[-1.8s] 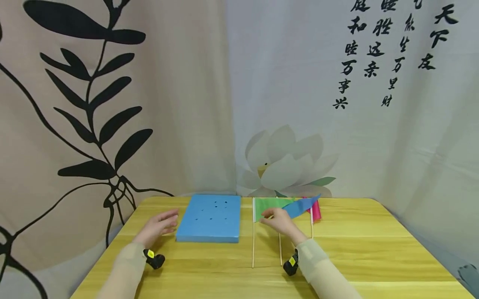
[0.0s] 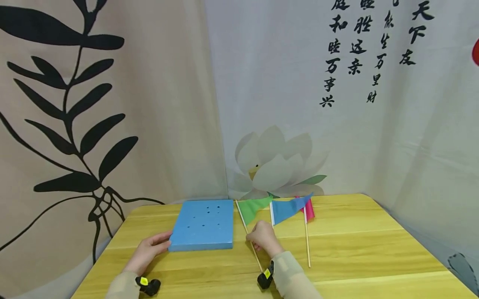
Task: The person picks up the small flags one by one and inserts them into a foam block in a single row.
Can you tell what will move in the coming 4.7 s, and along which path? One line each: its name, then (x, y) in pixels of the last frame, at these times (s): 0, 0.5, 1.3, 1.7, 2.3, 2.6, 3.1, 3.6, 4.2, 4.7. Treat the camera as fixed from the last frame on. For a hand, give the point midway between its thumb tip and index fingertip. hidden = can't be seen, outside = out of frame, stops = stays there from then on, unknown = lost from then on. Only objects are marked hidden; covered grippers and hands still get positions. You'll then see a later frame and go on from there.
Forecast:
green flag on a stick: (245, 227) (247, 226) (248, 224) (250, 215) (245, 190) (240, 177) (229, 158) (216, 162) (203, 170) (200, 175)
right hand: (248, 239) (248, 236) (244, 229) (246, 219) (240, 196) (235, 187) (219, 175) (205, 180) (192, 188) (189, 192)

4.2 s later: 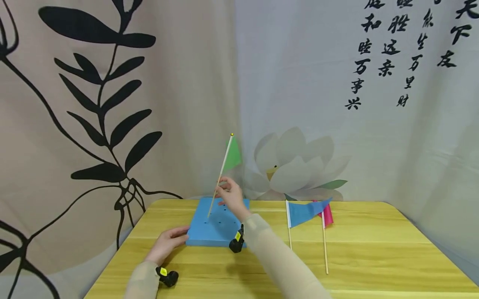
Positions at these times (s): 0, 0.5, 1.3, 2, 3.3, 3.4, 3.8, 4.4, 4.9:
green flag on a stick: (223, 168) (219, 172) (213, 175) (218, 186) stops
right hand: (211, 185) (208, 189) (203, 197) (218, 200) (288, 234) (287, 235) (285, 237) (287, 243) (294, 241)

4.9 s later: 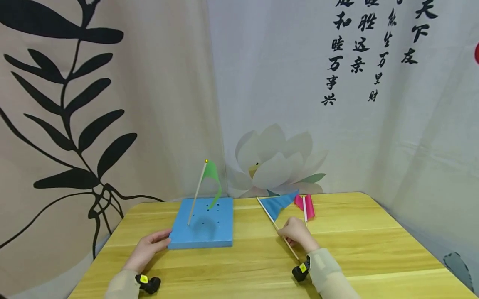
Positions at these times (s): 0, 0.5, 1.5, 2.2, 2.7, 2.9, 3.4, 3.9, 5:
blue flag on a stick: (273, 222) (273, 221) (273, 213) (277, 178) (263, 169) (256, 171) (239, 174) (230, 174) (222, 175)
right hand: (278, 236) (272, 226) (269, 218) (272, 186) (254, 183) (243, 187) (223, 192) (216, 192) (209, 193)

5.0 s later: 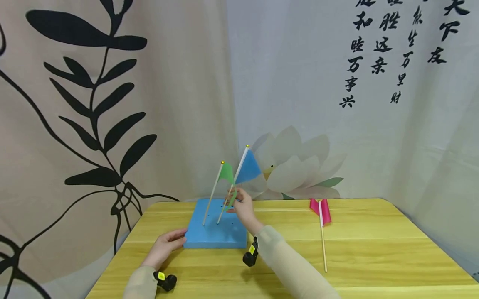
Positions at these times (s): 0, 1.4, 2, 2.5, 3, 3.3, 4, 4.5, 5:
right hand: (224, 194) (224, 201) (276, 203) (312, 217) (319, 230) (318, 234) (318, 239) (319, 236) (316, 229)

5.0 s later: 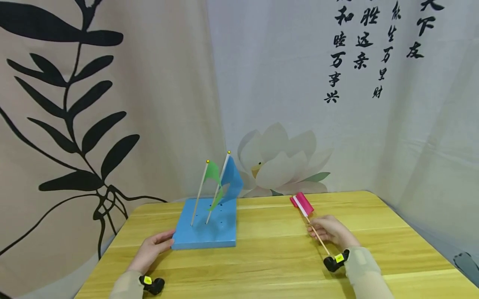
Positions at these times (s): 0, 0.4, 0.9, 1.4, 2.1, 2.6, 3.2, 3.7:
pink flag on a stick: (308, 219) (307, 213) (309, 191) (301, 176) (272, 167) (252, 175) (242, 175) (236, 174)
right hand: (304, 223) (302, 216) (303, 197) (292, 186) (255, 188) (236, 191) (230, 190) (226, 190)

